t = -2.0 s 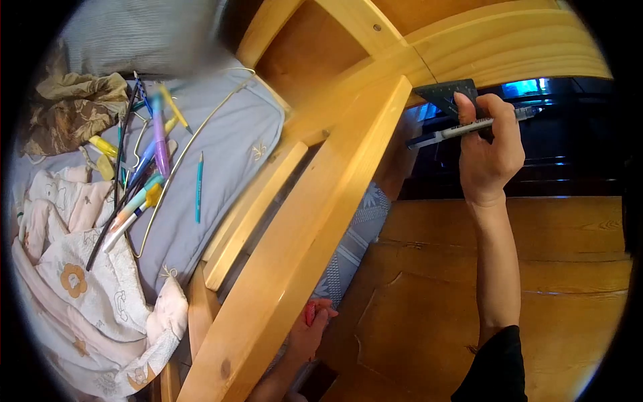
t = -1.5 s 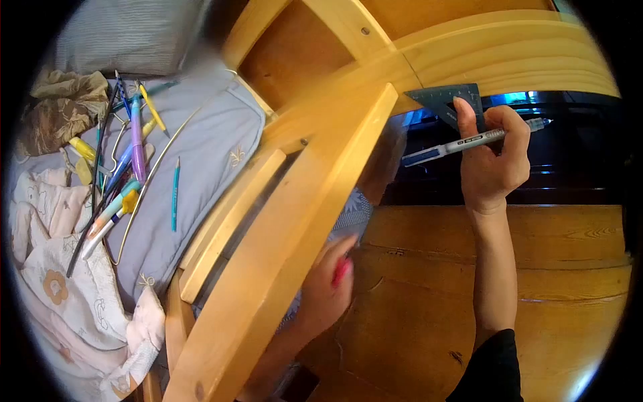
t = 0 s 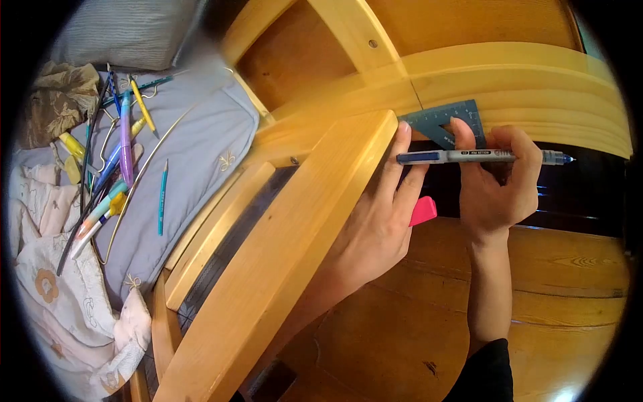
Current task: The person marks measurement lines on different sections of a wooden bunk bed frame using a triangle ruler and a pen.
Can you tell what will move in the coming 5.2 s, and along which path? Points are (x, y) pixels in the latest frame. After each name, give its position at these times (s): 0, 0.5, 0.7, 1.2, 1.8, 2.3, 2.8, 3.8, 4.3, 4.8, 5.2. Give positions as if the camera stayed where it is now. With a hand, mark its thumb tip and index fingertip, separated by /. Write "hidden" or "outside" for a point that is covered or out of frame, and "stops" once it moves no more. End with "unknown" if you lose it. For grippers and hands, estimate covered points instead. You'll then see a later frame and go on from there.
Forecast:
pink straight ruler: (422, 211) (417, 210) (416, 207) (411, 205) stops
left hand: (400, 202)/(424, 146) (395, 201)/(421, 154) (392, 196)/(419, 153) (383, 188)/(407, 153) (394, 179)/(398, 159) (387, 182)/(398, 158) (381, 185)/(400, 155) (384, 185)/(399, 157) (380, 187)/(400, 154) stops
right hand: (454, 122)/(492, 123) (450, 122)/(489, 123) (448, 125)/(501, 124) (443, 126)/(492, 126) (440, 125)/(489, 130) (440, 124)/(491, 126) (439, 126)/(491, 126) (440, 123)/(491, 124) stops

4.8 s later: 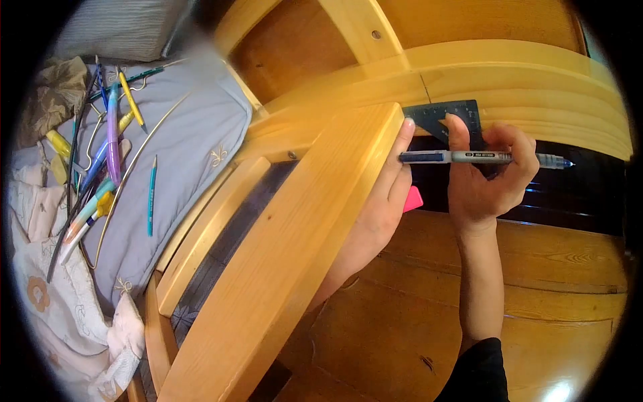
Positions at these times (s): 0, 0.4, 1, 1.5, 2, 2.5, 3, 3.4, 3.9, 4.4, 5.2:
blue triangle ruler: (453, 120) (453, 119) (453, 120) (453, 119) (453, 118) (452, 117) (401, 133) (343, 176) (302, 207) (294, 199) (282, 270)
grey and blue pen: (485, 158) (486, 157) (486, 157) (485, 157) (484, 157) (486, 157) (479, 184) (430, 237) (270, 272) (281, 207) (269, 277)
pink straight ruler: (413, 199) (413, 198) (412, 198) (411, 197) (411, 198) (411, 199) (389, 244) (331, 247) (214, 367) (188, 315) (208, 347)
left hand: (384, 183)/(402, 152) (382, 186)/(405, 152) (381, 185)/(404, 156) (381, 187)/(401, 157) (380, 188)/(397, 164) (379, 189)/(399, 164) (380, 250)/(392, 223) (327, 255)/(337, 230) (215, 346)/(215, 343) (197, 321)/(190, 308) (214, 343)/(209, 336)
right hand: (447, 116)/(502, 119) (448, 116)/(500, 119) (455, 118)/(501, 122) (456, 116)/(500, 123) (453, 114)/(502, 121) (453, 114)/(502, 122) (453, 153)/(487, 162) (421, 208)/(433, 221) (270, 266)/(277, 263) (283, 204)/(288, 200) (266, 265)/(274, 268)

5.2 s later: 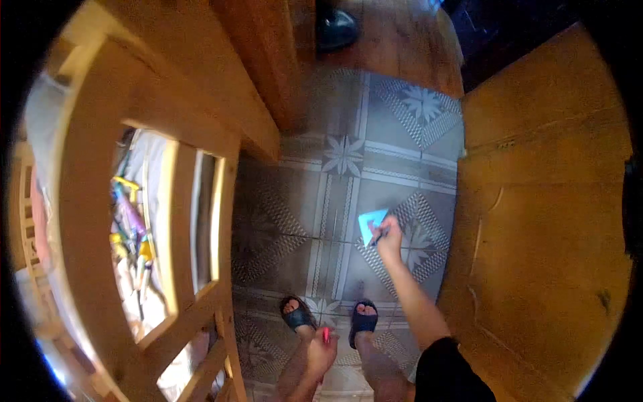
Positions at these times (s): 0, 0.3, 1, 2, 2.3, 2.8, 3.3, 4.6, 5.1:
grey and blue pen: (380, 237) outside hidden hidden hidden outside hidden outside outside
pink straight ruler: (325, 340) outside outside hidden hidden hidden outside outside outside
left hand: (332, 334)/(327, 327) outside outside unknown
right hand: (370, 224)/(381, 224) (376, 398)/(379, 398) unknown

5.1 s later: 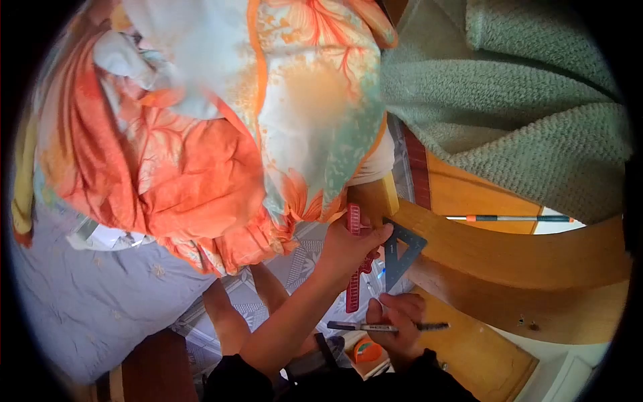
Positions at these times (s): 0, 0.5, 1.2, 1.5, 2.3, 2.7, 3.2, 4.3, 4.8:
grey and blue pen: (388, 327) (398, 284) (402, 294) (399, 293) (401, 291) (403, 293) (402, 292) (403, 292) (406, 288)
pink straight ruler: (354, 259) (352, 251) (372, 259) (371, 257) (374, 260) stops
left hand: (389, 225)/(370, 219) (389, 226)/(370, 221) (372, 259)/(385, 218) (370, 257)/(386, 216) (368, 251)/(384, 224) (366, 255)/(384, 227) (367, 259)/(385, 225) (369, 256)/(384, 223) (375, 255)/(385, 223)
right hand: (371, 295)/(387, 300) (390, 276)/(401, 266) (394, 273)/(395, 260) (394, 272)/(395, 261) (395, 271)/(397, 265) (395, 270)/(397, 265) (394, 271)/(396, 265) (397, 270)/(397, 265) (396, 268)/(402, 264)

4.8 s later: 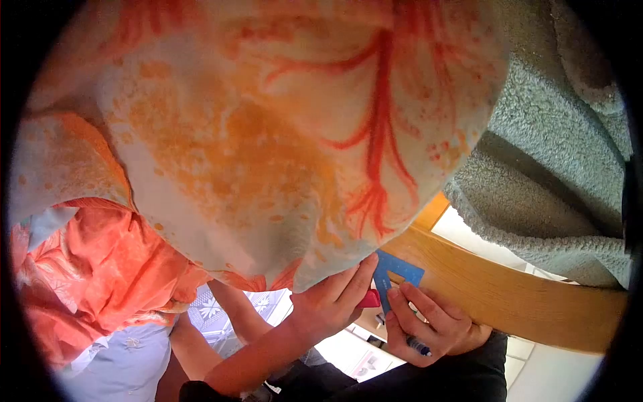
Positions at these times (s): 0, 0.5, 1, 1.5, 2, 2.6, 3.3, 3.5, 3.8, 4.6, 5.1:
blue triangle ruler: (394, 275) (398, 286) (398, 292) (396, 302) (397, 298) (397, 298) (398, 295) (398, 295) (400, 288) (369, 315) (349, 363)
grey and blue pen: (413, 343) (436, 349) (460, 311) (470, 307) (461, 301) (457, 301) (457, 298) (457, 298) (477, 307) (433, 378) (375, 375)
pink straight ruler: (369, 299) (371, 297) (372, 299) (373, 302) (373, 301) (374, 301) (375, 299) (375, 300) (372, 300) (343, 339) (338, 398)
left hand: (359, 285)/(369, 256) (361, 277)/(371, 255) (361, 281)/(372, 257) (367, 279)/(370, 255) (362, 285)/(371, 260) (364, 286)/(370, 262) (367, 285)/(371, 260) (366, 285)/(370, 259) (364, 285)/(372, 261) (358, 322)/(364, 317) (359, 371)/(352, 370)
right hand: (396, 318)/(403, 315) (391, 362)/(424, 318) (415, 274)/(419, 268) (410, 268)/(417, 269) (404, 268)/(414, 268) (405, 266)/(415, 269) (403, 266)/(413, 267) (402, 266)/(412, 267) (439, 269)/(432, 265) (411, 379)/(407, 367) (358, 373)/(367, 359)

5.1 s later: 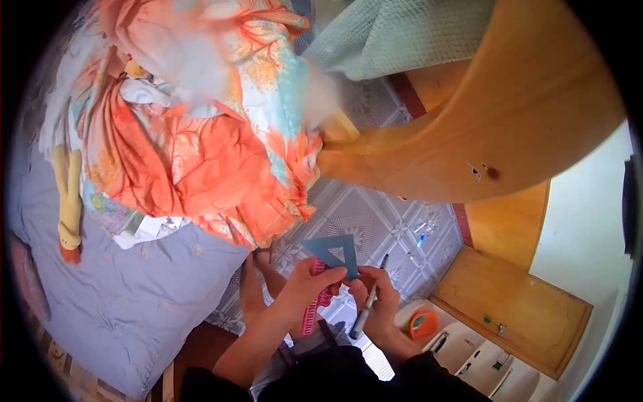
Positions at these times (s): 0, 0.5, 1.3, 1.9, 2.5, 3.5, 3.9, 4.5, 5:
blue triangle ruler: (337, 252) (334, 260) (322, 188) (330, 180) (354, 162) (352, 161) (349, 159) (356, 162) (356, 159)
grey and blue pen: (370, 298) (367, 306) (295, 239) (291, 220) (319, 197) (322, 195) (317, 196) (326, 197) (328, 196)
pink straight ruler: (315, 298) (299, 297) (292, 141) (327, 152) (313, 172) (317, 180) (314, 179) (318, 184) (321, 173)
left hand: (342, 263)/(341, 270) (344, 261)/(331, 268) (303, 149)/(315, 135) (318, 156)/(341, 139) (313, 175)/(350, 156) (325, 173)/(351, 158) (325, 176)/(349, 164) (324, 180)/(351, 166) (327, 173)/(351, 164)
right hand: (349, 281)/(361, 266) (350, 286)/(356, 283) (305, 214)/(308, 231) (318, 206)/(317, 222) (337, 176)/(338, 191) (339, 173)/(344, 191) (330, 174)/(334, 189) (342, 176)/(345, 189) (341, 174)/(349, 189)

